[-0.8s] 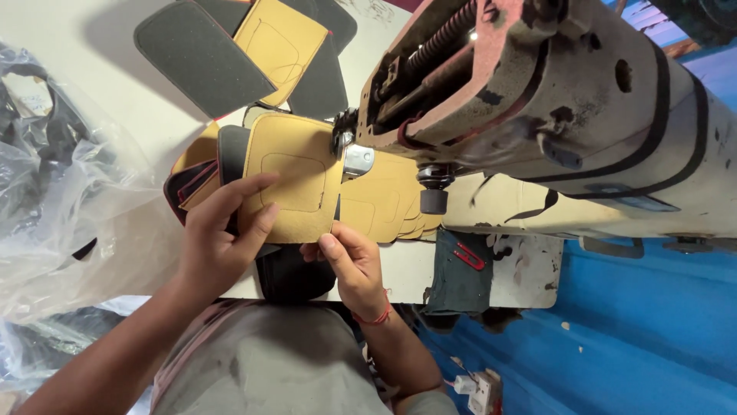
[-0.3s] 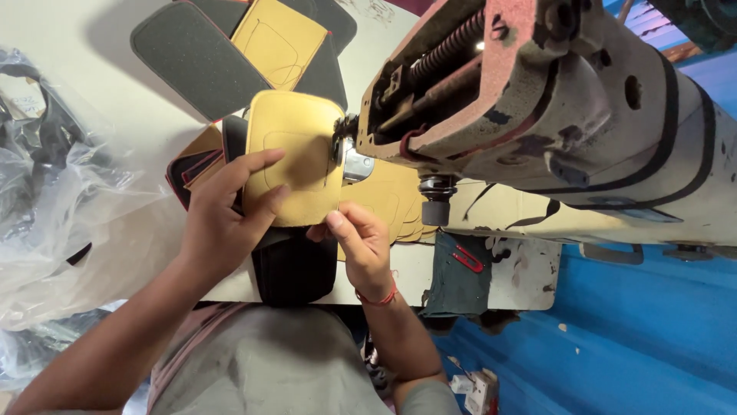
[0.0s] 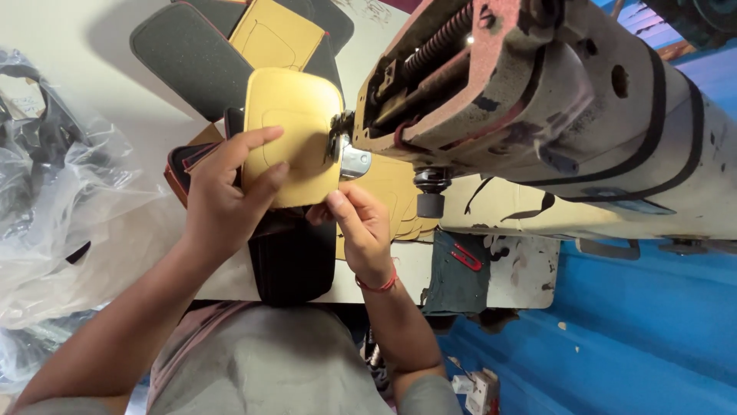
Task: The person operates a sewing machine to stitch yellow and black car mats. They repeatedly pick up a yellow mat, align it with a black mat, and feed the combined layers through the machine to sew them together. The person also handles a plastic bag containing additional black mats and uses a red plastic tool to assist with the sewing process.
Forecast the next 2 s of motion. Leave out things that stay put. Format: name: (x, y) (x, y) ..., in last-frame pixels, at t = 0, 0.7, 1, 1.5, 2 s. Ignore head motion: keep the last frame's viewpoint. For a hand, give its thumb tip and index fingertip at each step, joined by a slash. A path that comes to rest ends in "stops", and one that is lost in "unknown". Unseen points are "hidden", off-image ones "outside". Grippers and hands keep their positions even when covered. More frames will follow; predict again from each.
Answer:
yellow mat with black backing: (293, 138) (283, 101) (289, 91) (304, 86) (304, 86)
bunch of stitched black and yellow mats: (198, 164) (198, 164) (198, 164) (220, 137) (219, 139)
left hand: (283, 168)/(275, 133) (278, 137)/(271, 101) (274, 132)/(263, 94) (259, 176)/(221, 132) (254, 204)/(227, 179)
right hand: (338, 197)/(320, 205) (527, 239)/(562, 239) (552, 233)/(564, 232) (539, 231)/(545, 237) (405, 235)/(426, 222)

